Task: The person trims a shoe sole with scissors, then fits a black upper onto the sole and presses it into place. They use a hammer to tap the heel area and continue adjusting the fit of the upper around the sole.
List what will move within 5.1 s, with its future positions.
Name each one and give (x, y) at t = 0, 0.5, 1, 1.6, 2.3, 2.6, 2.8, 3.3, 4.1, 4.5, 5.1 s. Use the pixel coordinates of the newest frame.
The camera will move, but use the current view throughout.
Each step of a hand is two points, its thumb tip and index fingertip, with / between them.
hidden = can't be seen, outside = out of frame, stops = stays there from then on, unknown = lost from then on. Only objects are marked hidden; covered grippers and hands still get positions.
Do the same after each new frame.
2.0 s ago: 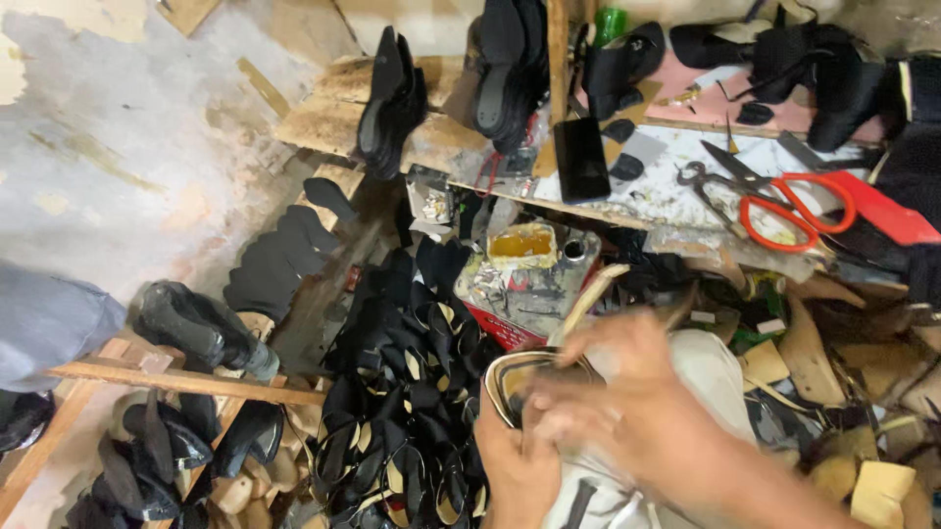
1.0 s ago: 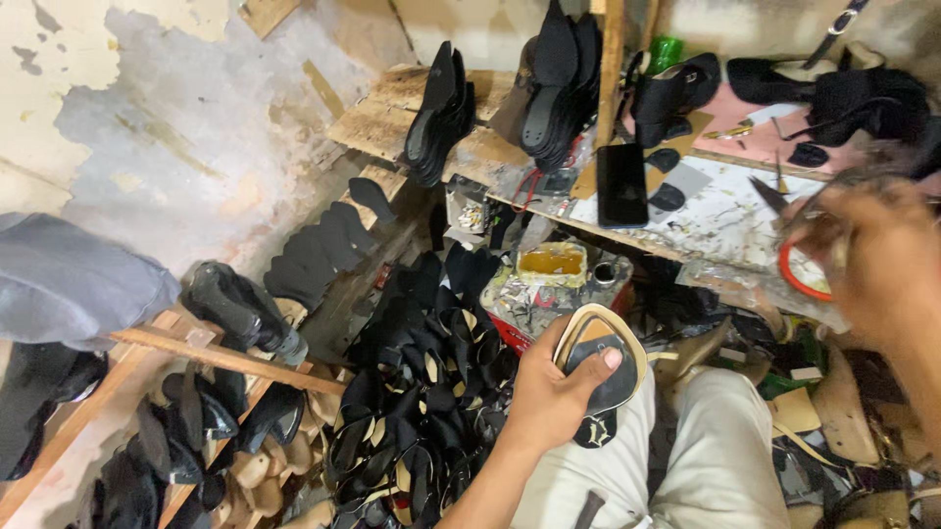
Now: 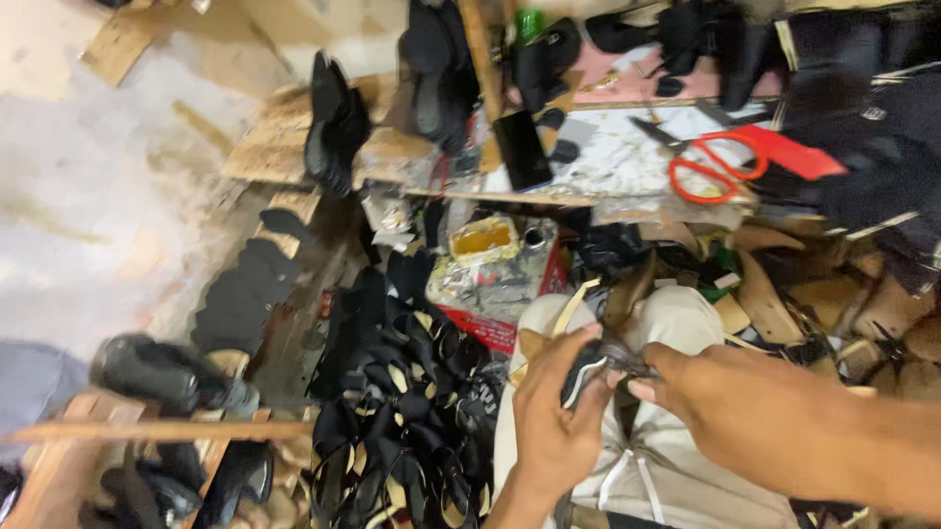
black shoe on wooden last: (576, 373) (527, 367) (509, 350) (492, 292) (527, 331) (503, 334) (468, 338) (562, 398) (609, 449) (621, 461) (628, 507)
dark metal pincers: (632, 364) (570, 354) (618, 275) (667, 149) stops
flat metal bar hammer: (564, 450) (564, 450) (564, 450) (564, 450) (598, 305) (585, 376) (561, 467) hidden hidden hidden hidden
left hand: (601, 383)/(590, 334) (536, 393)/(520, 310) (473, 317)/(470, 296) (449, 230)/(442, 233) (541, 316)/(523, 290) (508, 316)/(476, 279) (438, 314)/(436, 300) (493, 386)/(583, 368) (548, 403)/(576, 396) (566, 406)/(593, 409) (584, 443)/(629, 438)
right hand: (633, 399)/(659, 391) (583, 387)/(586, 360) (614, 300)/(636, 299) (574, 391)/(585, 392) (600, 339)/(596, 344) (588, 380)/(581, 360) (612, 430)/(606, 397) (656, 429)/(647, 398) (645, 398)/(631, 395) (644, 391)/(629, 397) (659, 479)/(651, 438)

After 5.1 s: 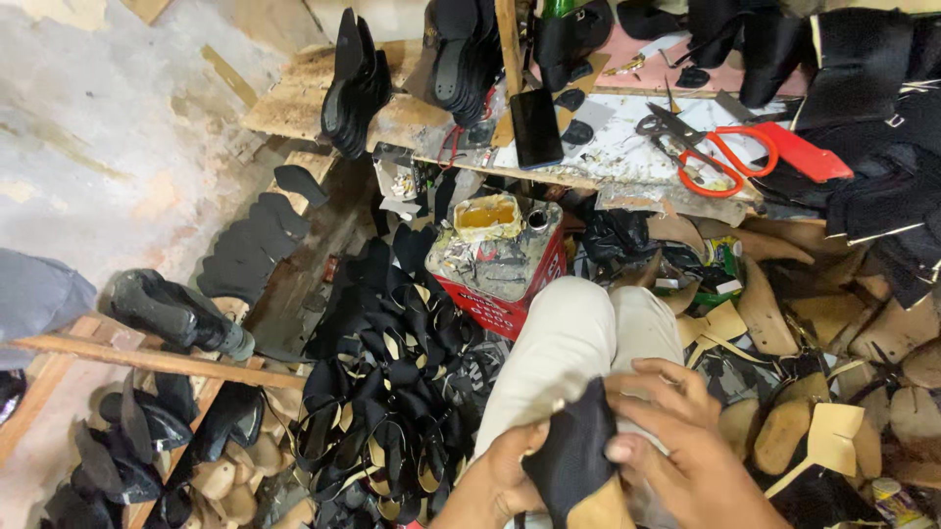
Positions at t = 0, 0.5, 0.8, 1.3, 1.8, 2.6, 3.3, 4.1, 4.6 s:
black shoe on wooden last: (582, 473) (549, 344) (525, 310) (531, 297) (559, 311) (541, 306) (547, 296) (544, 313) (548, 322)
dark metal pincers: (678, 147) (678, 147) (663, 132) (710, 115) (594, 323) (568, 324) (560, 311) (551, 321) (563, 310)
left hand: (549, 410)/(596, 413) (556, 342)/(525, 278) (535, 303)/(500, 258) (541, 296)/(518, 252) (574, 340)/(540, 279) (535, 297)/(525, 269) (540, 287)/(535, 264) (560, 272)/(566, 268) (563, 276)/(564, 278)
right hand: (614, 446)/(611, 406) (597, 295)/(571, 297) (637, 147)/(649, 130) (672, 103)/(695, 105) (622, 346)/(598, 298) (597, 336)/(568, 303) (593, 311)/(582, 285) (586, 333)/(580, 313) (587, 331)/(588, 318)

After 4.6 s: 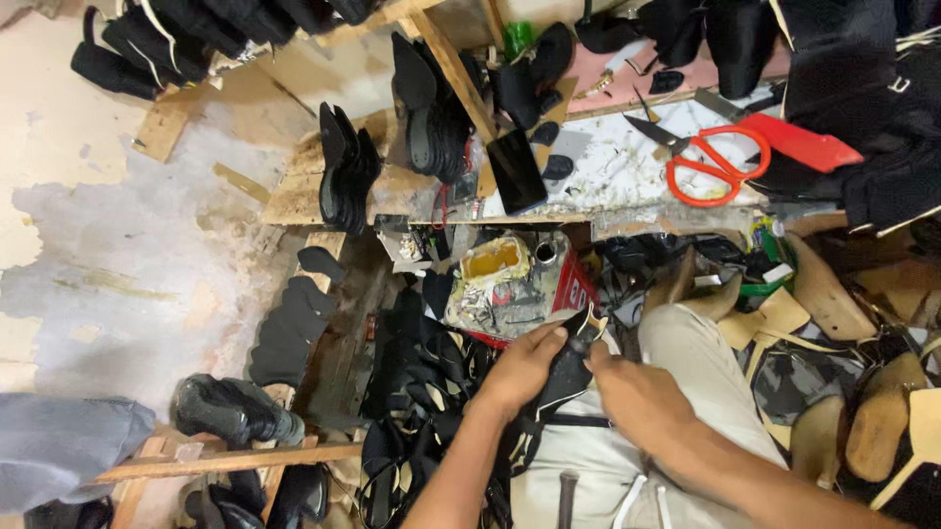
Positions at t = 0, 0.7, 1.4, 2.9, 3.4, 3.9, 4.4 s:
black shoe on wooden last: (559, 376) (550, 388) (507, 378) (544, 334) (546, 335) (547, 336) (562, 329)
dark metal pincers: (588, 342) (582, 359) (536, 420) (566, 379) (563, 381) (622, 340) (701, 138)
left hand: (563, 326)/(568, 323) (543, 328)/(535, 322) (505, 444)/(478, 398) (530, 381)/(527, 344) (536, 372)/(528, 337) (544, 369)/(516, 325) (569, 387)/(525, 324)
right hand: (605, 376)/(604, 359) (575, 373)/(593, 364) (541, 430)/(556, 412) (568, 395)/(580, 395) (569, 397)/(587, 407) (628, 360)/(640, 358) (586, 286)/(571, 250)

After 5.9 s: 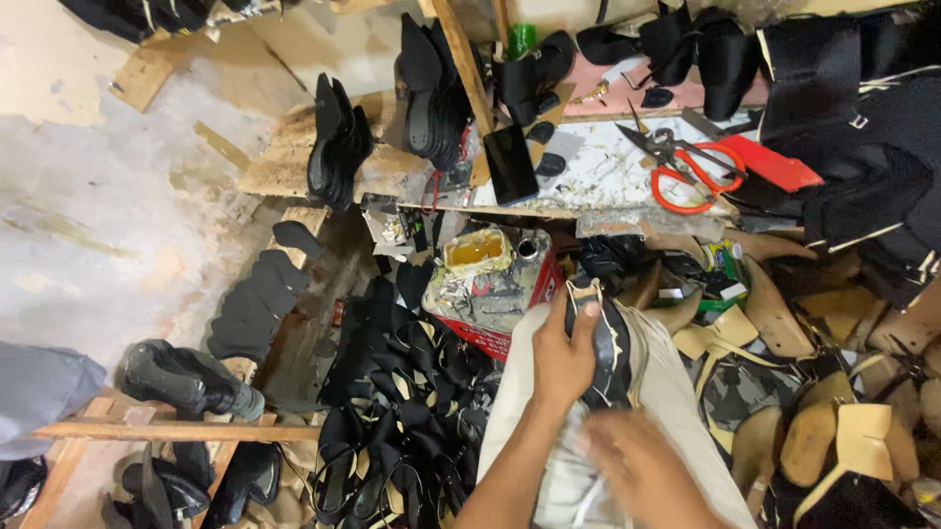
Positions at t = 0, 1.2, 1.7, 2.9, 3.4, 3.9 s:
black shoe on wooden last: (604, 350) (655, 383) (682, 412) (647, 417) (670, 418) (668, 415)
dark metal pincers: (688, 156) (682, 284) (713, 372) (669, 360) (695, 324) (714, 371)
left hand: (590, 305)/(572, 285) (635, 313)/(658, 333) (680, 341)/(681, 346) (647, 355)/(655, 344) (676, 371)/(679, 342) (680, 370)/(674, 341)
right hand: (593, 448)/(591, 427) (696, 300)/(703, 280) (762, 419)/(754, 401) (708, 401)/(704, 382) (696, 352)/(701, 328) (758, 408)/(750, 390)

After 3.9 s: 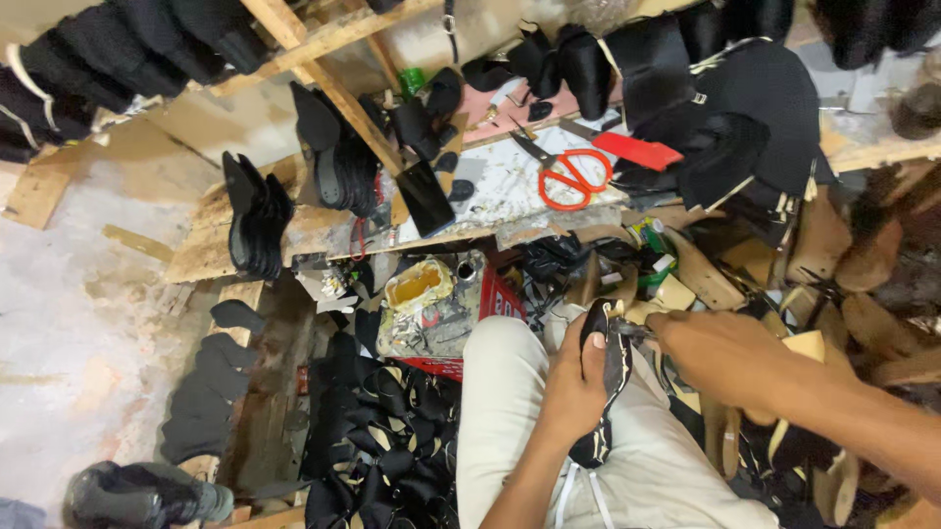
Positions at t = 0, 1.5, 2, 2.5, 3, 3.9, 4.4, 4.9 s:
black shoe on wooden last: (601, 382) (589, 392) (570, 393) (493, 384) (454, 396) (437, 385) (445, 380) (437, 380)
dark metal pincers: (638, 331) (604, 333) (562, 331) (563, 339) (511, 380) (472, 365) (474, 360) (473, 377)
left hand: (599, 338)/(592, 313) (575, 324)/(594, 327) (526, 335)/(535, 328) (521, 375)/(492, 343) (442, 394)/(434, 356) (421, 373)/(433, 343) (420, 360)/(437, 338) (421, 361)/(436, 344)
right hand: (676, 353)/(668, 339) (633, 368)/(622, 339) (551, 348)/(572, 342) (531, 357)/(532, 367) (515, 413)/(521, 394) (505, 373)/(479, 345) (497, 379)/(472, 357) (483, 389)/(474, 369)

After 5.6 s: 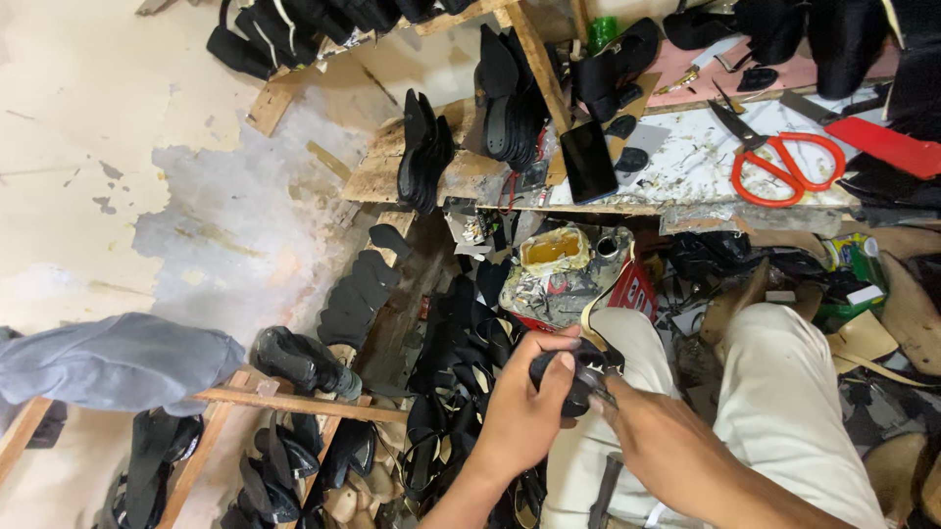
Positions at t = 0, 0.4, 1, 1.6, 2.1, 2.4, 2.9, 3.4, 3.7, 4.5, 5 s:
black shoe on wooden last: (568, 376) (560, 364) (551, 290) (722, 360) (703, 385) (696, 395) (698, 425) (567, 408) (518, 387) (519, 366) (524, 365)
dark metal pincers: (597, 388) (590, 392) (769, 122) (783, 154) stops
flat metal bar hammer: hidden hidden hidden (715, 452) (760, 343) (752, 332) (792, 418) (786, 494) (657, 447) (690, 407) (603, 437)
left hand: (569, 359)/(577, 349) (567, 348)/(567, 341) (528, 238)/(495, 215) (717, 297)/(717, 285) (659, 298)/(674, 324) (648, 312)/(674, 335) (662, 343)/(700, 356) (504, 350)/(554, 335) (460, 352)/(504, 327) (445, 338)/(502, 313) (467, 326)/(510, 302)
right hand: (611, 414)/(612, 406) (596, 414)/(595, 393) (724, 174)/(738, 166) (735, 477)/(727, 435) (761, 385)/(761, 405) (754, 382)/(761, 402) (751, 422)/(761, 421) (667, 460)/(655, 458) (607, 440)/(600, 458) (606, 405)/(604, 406) (590, 431)/(587, 427)

